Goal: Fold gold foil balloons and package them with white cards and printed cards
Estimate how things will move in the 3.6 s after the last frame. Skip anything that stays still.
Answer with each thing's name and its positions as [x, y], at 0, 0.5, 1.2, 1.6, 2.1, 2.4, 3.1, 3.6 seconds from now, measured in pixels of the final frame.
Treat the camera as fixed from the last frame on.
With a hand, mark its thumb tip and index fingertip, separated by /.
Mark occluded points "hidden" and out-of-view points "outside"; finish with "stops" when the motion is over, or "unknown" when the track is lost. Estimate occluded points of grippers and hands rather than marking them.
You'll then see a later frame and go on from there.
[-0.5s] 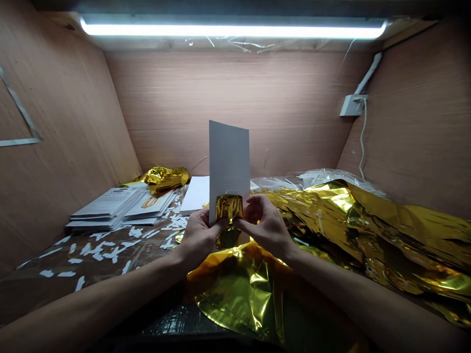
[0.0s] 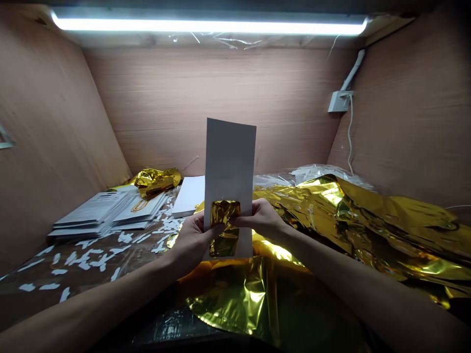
white card with printed back: [230, 189] [222, 223] [224, 230] [228, 230] [235, 249] [236, 253] [236, 254] [233, 238]
folded gold foil balloon: [224, 227] [229, 256] [234, 258] [232, 256] [235, 264] hidden hidden hidden
left hand: [229, 226]/[229, 216] [219, 224]/[216, 214] [226, 241]/[221, 222] [218, 228]/[215, 227] [213, 237]/[222, 234] [230, 247]/[212, 251] [234, 248]/[227, 223] [219, 216]/[219, 219]
right hand: [232, 225]/[229, 217] [233, 249]/[229, 239] [239, 244]/[228, 243] [244, 246]/[242, 256] [238, 247]/[235, 239] [247, 241]/[251, 238] [238, 251]/[243, 231] [229, 226]/[233, 217]

